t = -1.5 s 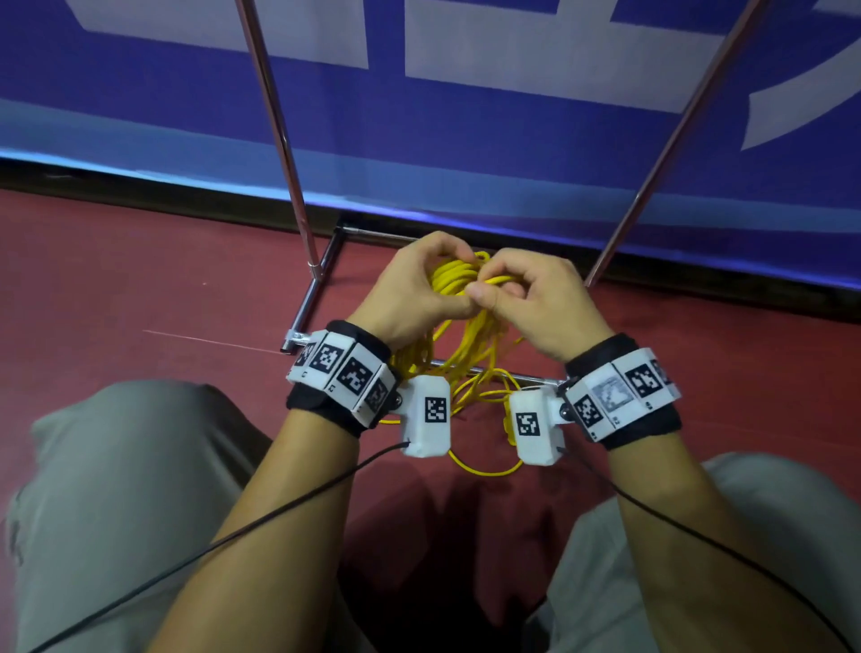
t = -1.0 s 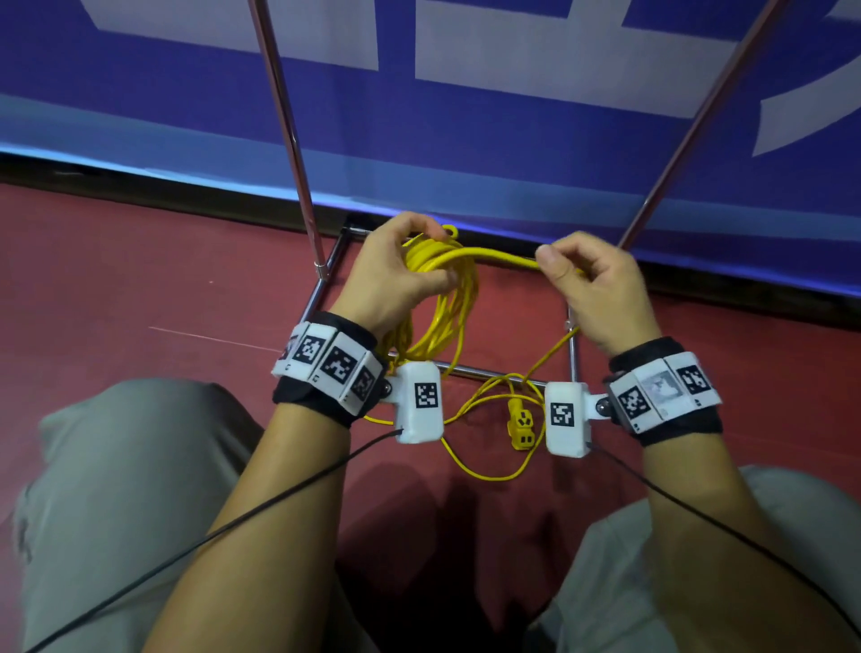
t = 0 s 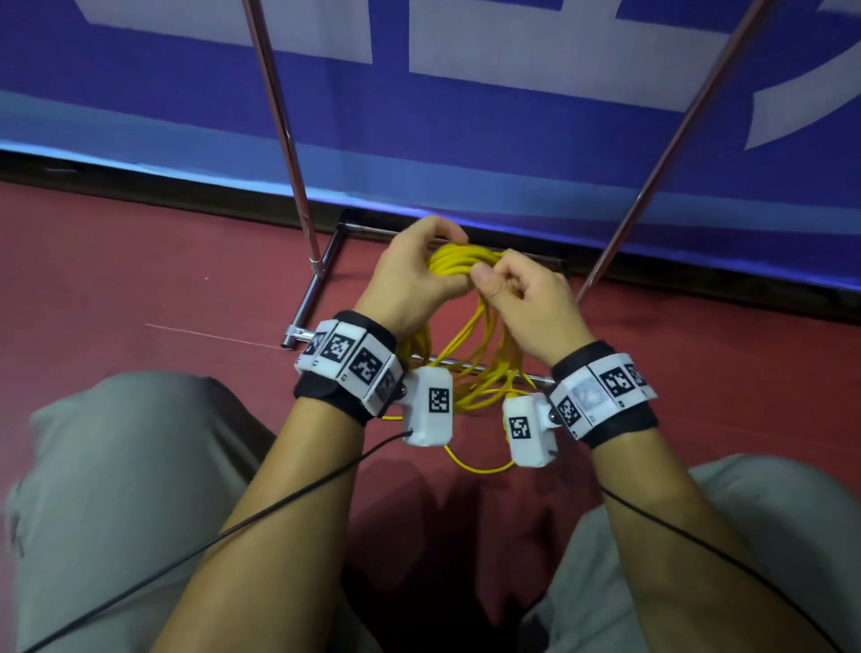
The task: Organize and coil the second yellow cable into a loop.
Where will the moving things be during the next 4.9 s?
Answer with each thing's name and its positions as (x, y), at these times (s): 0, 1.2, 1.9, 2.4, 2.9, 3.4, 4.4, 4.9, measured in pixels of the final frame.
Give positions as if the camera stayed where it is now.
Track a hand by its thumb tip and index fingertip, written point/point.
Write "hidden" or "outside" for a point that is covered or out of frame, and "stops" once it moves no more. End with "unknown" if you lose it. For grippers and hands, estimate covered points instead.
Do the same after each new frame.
yellow extension cable: (461, 263) (452, 271) (427, 271) (448, 273) (447, 286) (449, 294) (447, 286) (446, 287)
left hand: (474, 277)/(461, 244) (443, 282)/(436, 252) (444, 279)/(428, 253) (458, 292)/(441, 257) (463, 310)/(455, 271) (471, 319)/(464, 280) (438, 296)/(422, 260) (445, 302)/(426, 268)
right hand: (481, 269)/(505, 299) (487, 307)/(501, 327) (438, 325)/(428, 322) (495, 294)/(505, 325) (466, 298)/(485, 321) (458, 296)/(467, 312) (523, 287)/(532, 319) (502, 290)/(500, 286)

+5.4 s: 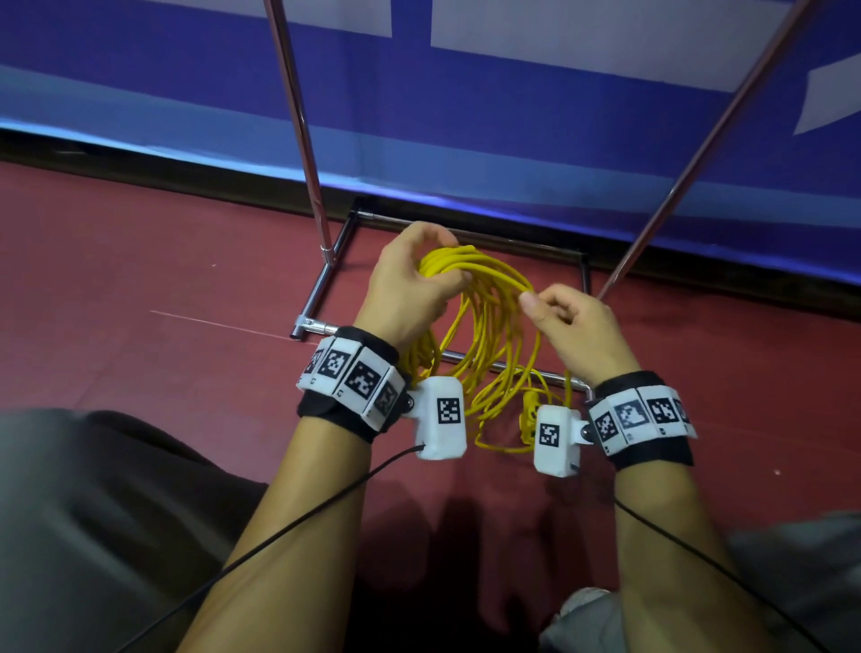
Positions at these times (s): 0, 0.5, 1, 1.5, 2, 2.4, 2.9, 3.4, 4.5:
yellow extension cable: (478, 276) (431, 262) (486, 283) (489, 285) (497, 287) (472, 288) (487, 286) (467, 291) (475, 289)
left hand: (464, 275)/(448, 250) (457, 278)/(434, 238) (517, 323)/(509, 266) (470, 280)/(468, 248) (482, 290)/(473, 250) (498, 314)/(484, 265) (492, 300)/(486, 261) (496, 313)/(490, 274) (456, 290)/(451, 258)
right hand: (525, 297)/(537, 318) (491, 345)/(479, 342) (506, 298)/(532, 285) (545, 290)/(547, 294) (519, 296)/(532, 328) (528, 272)/(534, 297) (510, 296)/(536, 330) (484, 285)/(502, 306) (523, 294)/(525, 310)

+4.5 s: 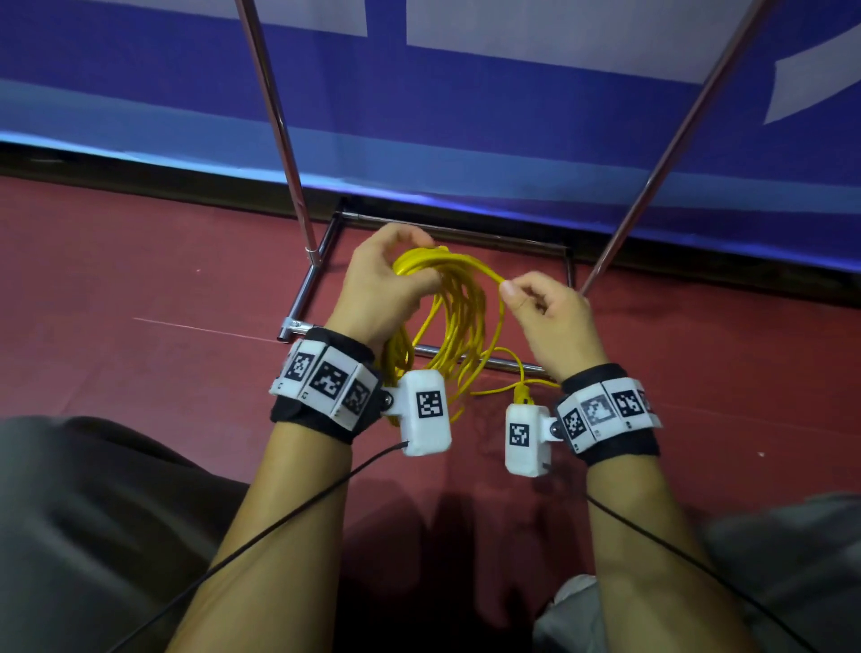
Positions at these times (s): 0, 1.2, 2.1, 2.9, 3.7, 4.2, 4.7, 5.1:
yellow extension cable: (455, 283) (461, 289) (469, 273) (460, 285) (436, 277) (421, 270) (457, 283) (443, 272)
left hand: (436, 284)/(429, 252) (495, 322)/(486, 280) (454, 287)/(453, 253) (477, 313)/(472, 274) (467, 299)/(451, 259) (440, 297)/(427, 252) (484, 300)/(472, 267) (426, 258)/(405, 227)
right hand: (503, 286)/(505, 302) (472, 297)/(502, 286) (491, 289)/(509, 324) (495, 296)/(502, 290) (469, 278)/(472, 281) (528, 257)/(531, 276) (479, 279)/(487, 298) (504, 294)/(504, 315)

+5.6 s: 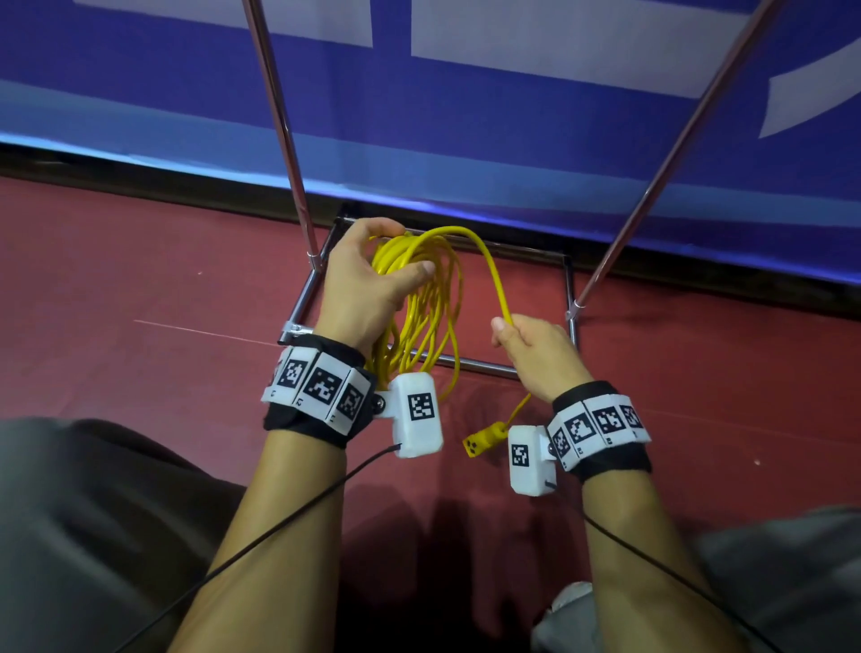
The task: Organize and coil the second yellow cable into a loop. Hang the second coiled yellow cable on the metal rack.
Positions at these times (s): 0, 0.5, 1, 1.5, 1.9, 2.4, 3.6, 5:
yellow extension cable: (430, 289) (437, 268) (451, 273) (442, 288) (459, 287) (449, 267) (485, 258) (494, 227)
left hand: (429, 266)/(405, 236) (457, 283)/(438, 243) (478, 280)/(475, 255) (441, 271)/(435, 250) (488, 305)/(471, 267) (467, 283)/(440, 248) (479, 291)/(495, 233) (441, 261)/(431, 223)
right hand: (496, 320)/(498, 349) (454, 336)/(449, 333) (473, 291)/(498, 301) (503, 298)/(499, 306) (488, 303)/(487, 310) (507, 290)/(502, 302) (491, 296)/(488, 263) (553, 265)/(558, 252)

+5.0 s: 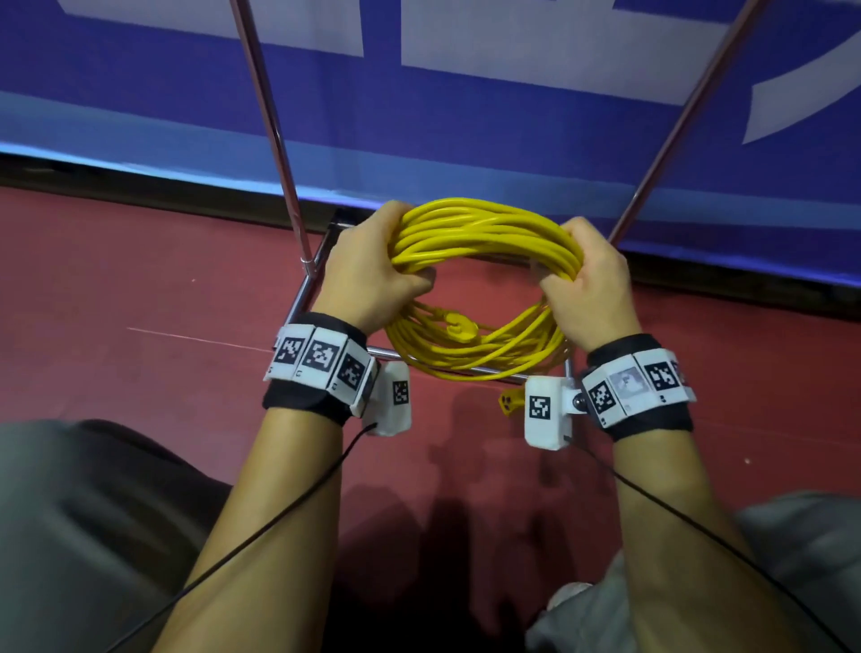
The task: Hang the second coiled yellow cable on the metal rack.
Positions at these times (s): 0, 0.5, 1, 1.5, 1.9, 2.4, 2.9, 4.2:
yellow extension cable: (482, 236) (487, 208) (497, 146) outside hidden hidden outside outside
left hand: (430, 270)/(420, 232) (428, 236)/(422, 212) (452, 169)/(431, 115) outside unknown
right hand: (540, 272)/(544, 260) (529, 281)/(547, 215) (548, 215)/(577, 105) outside unknown

